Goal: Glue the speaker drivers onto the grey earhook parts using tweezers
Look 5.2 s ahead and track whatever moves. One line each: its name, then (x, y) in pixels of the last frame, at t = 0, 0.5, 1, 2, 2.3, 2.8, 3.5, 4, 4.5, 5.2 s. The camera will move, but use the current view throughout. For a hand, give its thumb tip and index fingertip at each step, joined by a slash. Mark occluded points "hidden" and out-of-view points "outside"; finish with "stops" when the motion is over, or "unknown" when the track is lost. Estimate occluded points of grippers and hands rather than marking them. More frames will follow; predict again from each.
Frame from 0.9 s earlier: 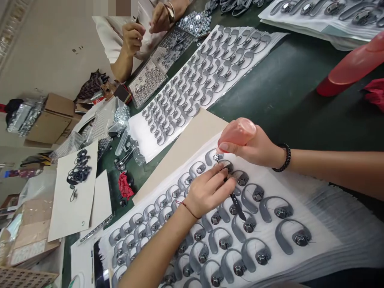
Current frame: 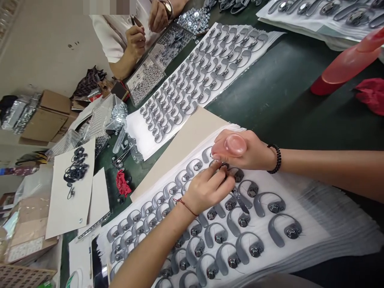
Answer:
red glue squeeze bottle: (230, 146) (231, 146) (233, 144) (235, 144) (235, 148) (237, 147) (238, 148) (237, 143) (235, 148) (238, 149)
black tweezers: (236, 194) (236, 195) (233, 194) (216, 186) (195, 162) (191, 155) (191, 153) (192, 150) stops
left hand: (227, 179)/(229, 179) (227, 177)/(229, 179) (224, 176)/(229, 178) (215, 172)/(223, 173) (206, 158)/(209, 161) (207, 154)/(206, 155) (207, 154)/(207, 154) stops
right hand: (215, 157)/(219, 153) (215, 156)/(219, 152) (216, 154)/(222, 150) (216, 154)/(222, 150) (218, 155)/(222, 151) (219, 158)/(224, 153) (219, 162)/(225, 156) (217, 162)/(221, 155) (216, 164)/(220, 154) (218, 165)/(221, 155)

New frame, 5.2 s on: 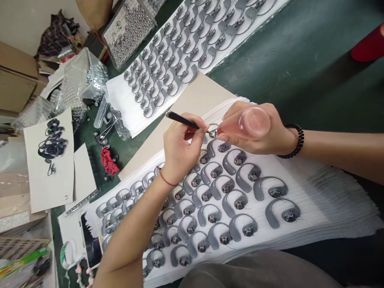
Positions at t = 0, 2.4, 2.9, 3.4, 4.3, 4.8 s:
red glue squeeze bottle: (247, 125) hidden hidden (278, 62) (265, 110) (256, 114)
black tweezers: (188, 122) outside outside hidden (265, 217) (261, 206)

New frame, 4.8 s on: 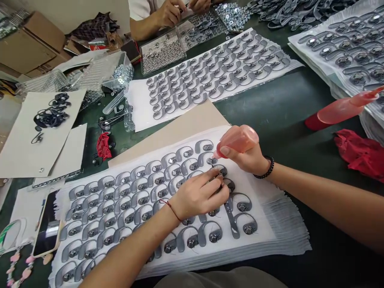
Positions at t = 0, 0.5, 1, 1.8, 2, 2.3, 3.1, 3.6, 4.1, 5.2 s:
red glue squeeze bottle: (238, 141) (232, 154) (233, 154) (235, 155) (236, 155) (237, 155) (238, 155) (238, 156) (234, 163) (232, 163)
black tweezers: (229, 212) (228, 209) (229, 208) (229, 208) (229, 207) (229, 208) (200, 166) (195, 145) (198, 142) (198, 147)
left hand: (223, 188)/(224, 188) (223, 189)/(225, 190) (224, 188)/(226, 189) (222, 188)/(226, 189) (223, 188)/(226, 189) (223, 189)/(225, 189) (205, 166)/(210, 166) (209, 152)/(205, 151) stops
right hand: (219, 150)/(223, 151) (213, 165)/(216, 162) (214, 165)/(216, 161) (213, 163)/(217, 162) (214, 162)/(217, 160) (214, 160)/(219, 160) (217, 161)/(221, 158) (216, 166)/(218, 164) (214, 170)/(218, 165) (213, 170)/(219, 163)

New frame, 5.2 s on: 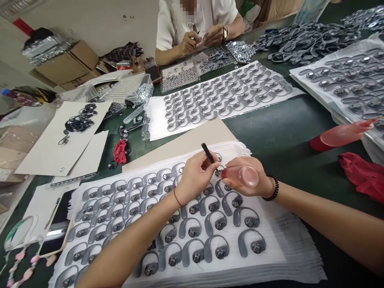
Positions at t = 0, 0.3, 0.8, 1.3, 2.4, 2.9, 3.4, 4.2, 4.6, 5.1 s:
red glue squeeze bottle: (242, 175) (243, 174) (245, 171) (244, 169) (247, 162) (281, 143) (269, 167) (258, 178) stops
black tweezers: (210, 158) (210, 158) (208, 158) (208, 158) (208, 160) (238, 250) (246, 253) (248, 249) stops
left hand: (220, 163)/(217, 163) (219, 163)/(217, 163) (218, 163)/(215, 163) (218, 163)/(216, 164) (218, 166)/(217, 165) (233, 212)/(239, 216) (244, 228)/(245, 226) (243, 223)/(246, 221) stops
right hand: (224, 180)/(229, 174) (225, 179)/(230, 175) (226, 178)/(231, 174) (226, 176)/(229, 173) (229, 167)/(233, 168) (270, 138)/(263, 153) (254, 168)/(254, 174) (238, 185)/(242, 183) (240, 186)/(244, 183) (241, 184)/(248, 188)

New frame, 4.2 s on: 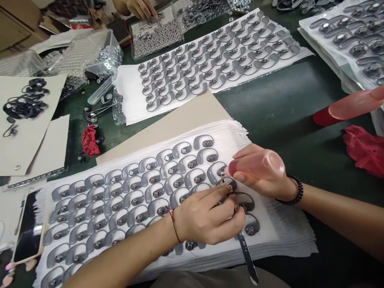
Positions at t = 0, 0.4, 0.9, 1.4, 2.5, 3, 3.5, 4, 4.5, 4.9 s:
red glue squeeze bottle: (257, 166) (259, 168) (258, 167) (264, 168) (266, 169) (268, 170) (271, 172) (260, 179) (260, 194) (262, 189)
black tweezers: (243, 242) (243, 242) (243, 241) (245, 240) (231, 229) (206, 185) (206, 164) (212, 157) stops
left hand: (237, 214)/(240, 211) (237, 213)/(241, 212) (235, 211)/(240, 210) (237, 208)/(241, 208) (232, 205)/(236, 203) (217, 180)/(225, 183) (219, 170)/(221, 170) (224, 167)/(224, 167) stops
right hand: (233, 175)/(237, 172) (235, 177)/(239, 171) (235, 174)/(244, 177) (239, 175)/(245, 168) (239, 172)/(245, 175) (239, 172)/(245, 176) (243, 178)/(248, 178) (233, 187)/(239, 178) (230, 201)/(238, 182) (233, 193)/(241, 180)

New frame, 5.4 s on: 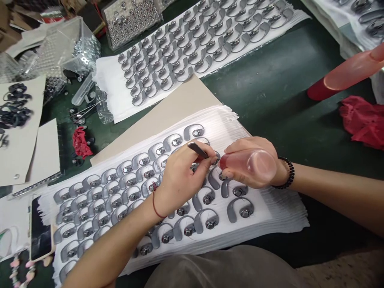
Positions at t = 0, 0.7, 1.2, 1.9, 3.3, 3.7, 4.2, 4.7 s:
red glue squeeze bottle: (250, 164) (251, 153) (253, 150) (254, 148) (292, 160) (282, 161) (276, 162) (267, 161)
black tweezers: (201, 153) (195, 153) (194, 153) (196, 153) (252, 276) (246, 252) (247, 252) (250, 253)
left hand: (212, 158)/(213, 158) (209, 158)/(211, 157) (209, 158)/(211, 157) (209, 158)/(212, 156) (250, 247)/(254, 249) (241, 220)/(246, 221) (243, 221)/(245, 218) (243, 219)/(247, 216)
right hand: (220, 173)/(229, 165) (225, 163)/(228, 157) (225, 161)/(228, 158) (224, 157)/(228, 156) (272, 161)/(272, 165) (258, 166)/(258, 169) (252, 168)/(253, 169) (248, 167)/(252, 167)

